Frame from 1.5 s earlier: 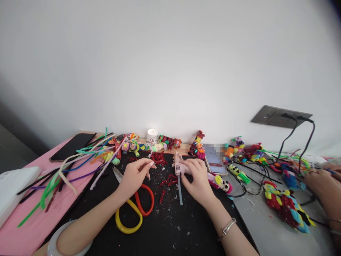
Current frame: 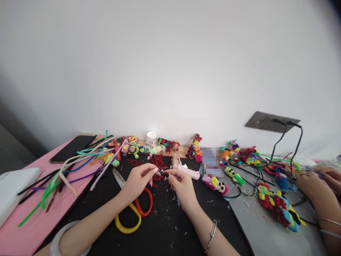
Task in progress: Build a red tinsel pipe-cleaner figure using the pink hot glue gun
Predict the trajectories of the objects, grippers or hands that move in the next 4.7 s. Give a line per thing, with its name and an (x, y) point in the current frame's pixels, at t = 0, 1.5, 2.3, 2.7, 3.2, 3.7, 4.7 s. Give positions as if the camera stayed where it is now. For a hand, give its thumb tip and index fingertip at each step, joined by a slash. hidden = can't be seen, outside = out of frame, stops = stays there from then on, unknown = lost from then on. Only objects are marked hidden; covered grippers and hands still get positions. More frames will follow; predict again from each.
small red tinsel pipe-cleaner piece: (163, 173) (164, 176) (164, 177) stops
left hand: (157, 169)/(159, 173) (159, 173)/(159, 179) (160, 176)/(159, 183) (160, 176)/(159, 183) (161, 178)/(159, 185) stops
right hand: (167, 175)/(164, 173) (168, 177)/(169, 178) (168, 179)/(167, 181) (169, 178)/(167, 182) (168, 179)/(167, 184) stops

